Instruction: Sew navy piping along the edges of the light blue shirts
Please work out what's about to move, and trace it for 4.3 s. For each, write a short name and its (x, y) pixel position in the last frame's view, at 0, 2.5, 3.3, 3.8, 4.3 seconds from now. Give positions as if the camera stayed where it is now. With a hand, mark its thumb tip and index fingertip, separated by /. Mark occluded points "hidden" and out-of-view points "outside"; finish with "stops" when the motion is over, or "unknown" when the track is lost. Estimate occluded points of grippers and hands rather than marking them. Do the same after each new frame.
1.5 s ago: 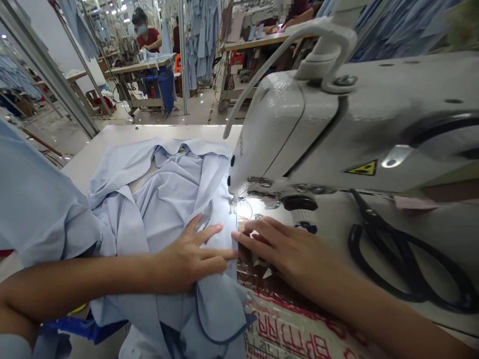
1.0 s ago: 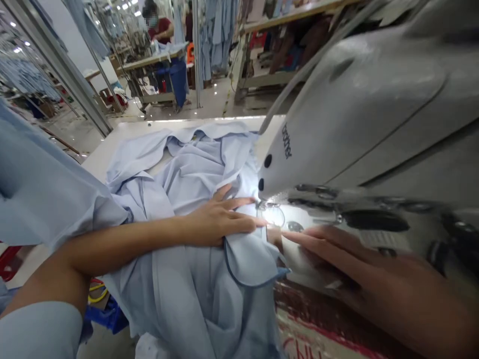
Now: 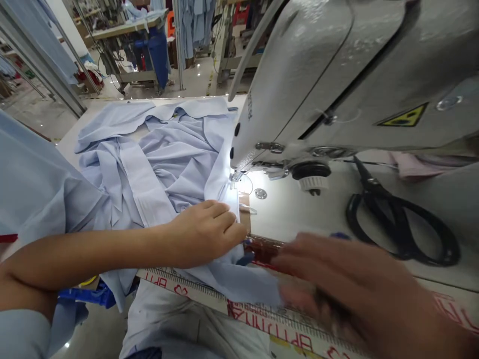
light blue shirt: (168, 175) (154, 176) (162, 173) stops
small dark thread snips: (333, 311) hidden hidden (269, 236) (244, 227)
left hand: (232, 226)/(228, 232) (212, 229)/(206, 222) (224, 232)/(229, 229) (217, 253)/(218, 249) (218, 248)/(218, 247)
right hand: (274, 272)/(265, 263) (248, 298)/(227, 272) (233, 307)/(205, 279) (236, 231)/(238, 228) (228, 220)/(233, 224)

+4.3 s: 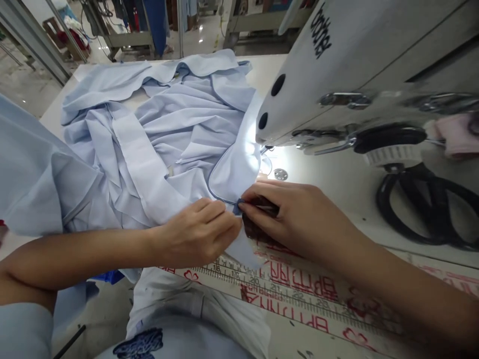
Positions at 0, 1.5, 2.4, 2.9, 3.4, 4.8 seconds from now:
light blue shirt: (168, 150) (172, 144) (171, 131) (170, 136) (164, 135) (166, 130)
small dark thread snips: (262, 209) (271, 240) (276, 188) (277, 178) (277, 170) hidden
left hand: (232, 233)/(231, 231) (233, 227)/(237, 222) (239, 223)/(244, 212) (249, 209)/(244, 209) (245, 213)/(247, 209) (239, 189)/(242, 191)
right hand: (243, 202)/(248, 207) (266, 227)/(247, 215) (251, 192)/(246, 178) (243, 183)/(258, 186) (251, 173)/(257, 179) unknown

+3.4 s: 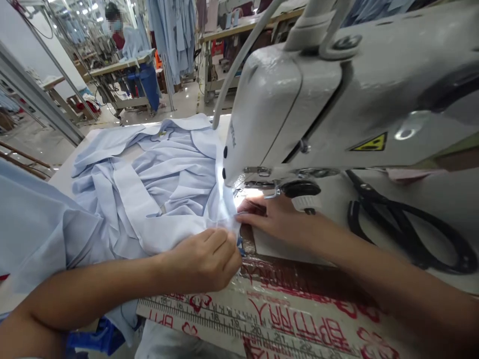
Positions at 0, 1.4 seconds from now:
left hand: (232, 253)/(234, 248) (223, 230)/(228, 230)

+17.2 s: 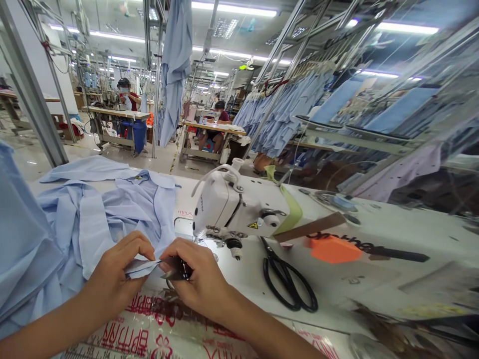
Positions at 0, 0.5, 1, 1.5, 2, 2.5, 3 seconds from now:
small dark thread snips: (177, 270) (182, 263) (185, 247) (185, 253) (181, 251) (182, 249) (178, 253)
left hand: (146, 263)/(151, 265) (153, 257)/(155, 262) (157, 242)/(148, 258) (160, 244)/(146, 262) (163, 251)/(158, 256) (161, 248)/(156, 256) (158, 244)/(151, 260)
right hand: (174, 273)/(163, 267) (171, 268)/(162, 264) (166, 249)/(170, 256) (165, 253)/(170, 260) (163, 254)/(179, 259) (164, 252)/(182, 257) (164, 253)/(177, 259)

